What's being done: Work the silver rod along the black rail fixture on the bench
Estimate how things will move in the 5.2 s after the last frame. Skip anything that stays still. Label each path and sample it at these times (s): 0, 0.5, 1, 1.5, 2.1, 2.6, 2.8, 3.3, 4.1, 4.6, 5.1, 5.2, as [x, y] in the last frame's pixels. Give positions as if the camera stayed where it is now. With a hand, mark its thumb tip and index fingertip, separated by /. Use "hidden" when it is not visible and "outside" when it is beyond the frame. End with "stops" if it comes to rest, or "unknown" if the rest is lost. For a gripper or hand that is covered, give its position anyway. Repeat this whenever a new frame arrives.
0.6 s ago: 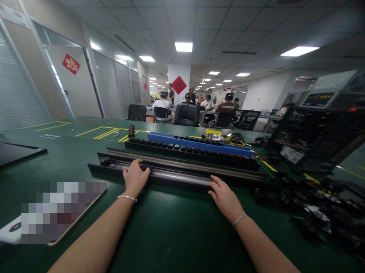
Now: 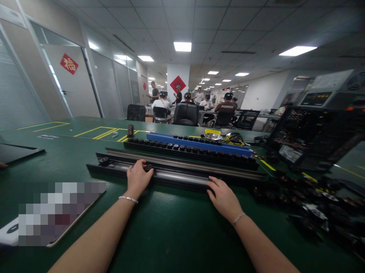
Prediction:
small black socket module: [148, 168] [153, 169] [157, 170] [161, 171] [164, 172] [165, 172] [166, 173] [169, 173] [171, 174] [173, 174] [176, 175] [176, 175]
left hand: [151, 168]/[146, 162] [156, 170]/[151, 163] [159, 170]/[156, 165] [157, 171]/[157, 166] [159, 172]/[160, 168] [159, 173]/[162, 169] [160, 174]/[163, 170] [161, 175]/[164, 172] [162, 177]/[166, 175] [164, 179]/[168, 176] [166, 182]/[171, 177] [167, 183]/[172, 178]

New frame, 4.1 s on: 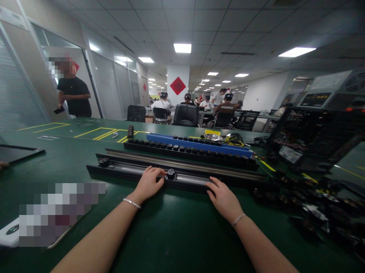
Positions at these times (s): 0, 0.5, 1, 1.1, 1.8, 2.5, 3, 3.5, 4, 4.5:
small black socket module: [171, 174] [173, 175] [176, 175] [176, 175] [180, 176] [183, 176] [188, 176] [188, 177] [189, 178] [193, 178]
left hand: [162, 178]/[166, 175] [163, 180]/[168, 176] [166, 183]/[171, 178] [167, 184]/[172, 179] [171, 188]/[176, 179] [172, 192]/[179, 179] [177, 197]/[184, 180] stops
right hand: [209, 190]/[205, 185] [209, 190]/[205, 185] [209, 190]/[205, 185] [209, 190]/[205, 185] [209, 190]/[205, 185] [204, 195]/[199, 182] [196, 193]/[192, 180] [199, 191]/[192, 182] [201, 191]/[193, 181] [204, 192]/[196, 182]

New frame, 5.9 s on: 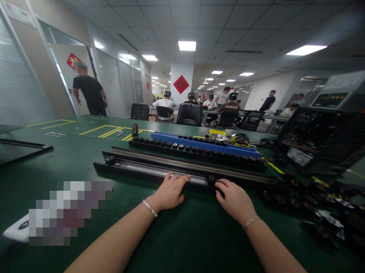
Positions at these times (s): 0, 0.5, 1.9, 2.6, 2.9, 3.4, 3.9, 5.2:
small black socket module: [211, 180] [215, 180] [222, 183] [228, 184] [229, 184] [235, 185] [247, 187] [246, 190]
right hand: [218, 190]/[215, 185] [220, 188]/[218, 187] [218, 183]/[220, 177] [225, 183]/[225, 178] [226, 183]/[227, 179] [232, 184]/[233, 180] [245, 187]/[246, 184] [249, 193]/[241, 190]

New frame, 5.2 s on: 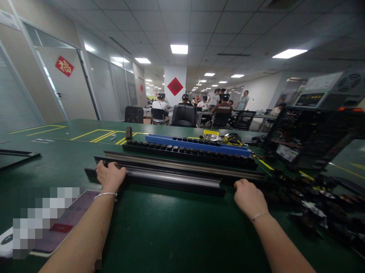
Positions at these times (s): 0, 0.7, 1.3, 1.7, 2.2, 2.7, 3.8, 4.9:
small black socket module: [238, 187] [261, 205] stops
small black socket module: [104, 165] [105, 164] [107, 163] [111, 163] [114, 164] [115, 164] [117, 164] [120, 165]
right hand: [241, 190]/[234, 188] [212, 197]/[205, 186] [211, 193]/[205, 188] stops

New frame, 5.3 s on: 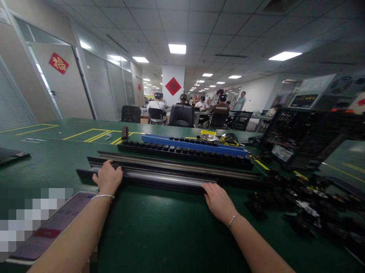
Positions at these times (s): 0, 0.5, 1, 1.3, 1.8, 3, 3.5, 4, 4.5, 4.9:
small black socket module: [115, 165] [116, 165] [117, 165] [118, 166] [120, 166] [126, 167] [127, 167] [127, 167] [131, 168] [136, 168]
left hand: [119, 165]/[112, 162] [120, 165]/[113, 162] [121, 165]/[114, 162] [122, 165]/[114, 162] [125, 166]/[119, 163] [131, 167]/[124, 161] [131, 167]/[125, 161] [132, 168]/[125, 161] [136, 168]/[129, 161] [140, 167]/[134, 161]

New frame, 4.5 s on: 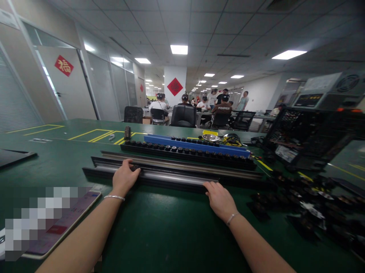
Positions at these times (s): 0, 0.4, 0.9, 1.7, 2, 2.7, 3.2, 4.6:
small black socket module: [133, 168] [138, 167] [140, 166] [147, 167] [148, 167] [156, 169] [165, 170] [176, 172]
left hand: [139, 167]/[131, 161] [143, 167]/[136, 161] [145, 167]/[139, 161] [150, 169]/[145, 164] [150, 170]/[147, 165] [157, 173]/[154, 166] [166, 177]/[163, 168] [176, 185]/[172, 169]

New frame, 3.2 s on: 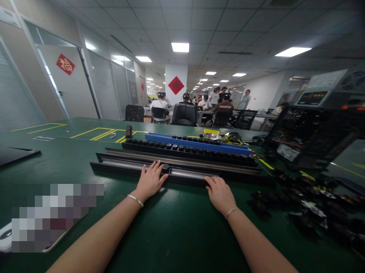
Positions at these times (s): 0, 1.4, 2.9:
small black socket module: [166, 168] [177, 170] [187, 172]
left hand: [167, 174]/[164, 166] [177, 183]/[173, 167] [181, 186]/[185, 172]
right hand: [209, 186]/[204, 180] [208, 186]/[204, 180] [194, 183]/[190, 171]

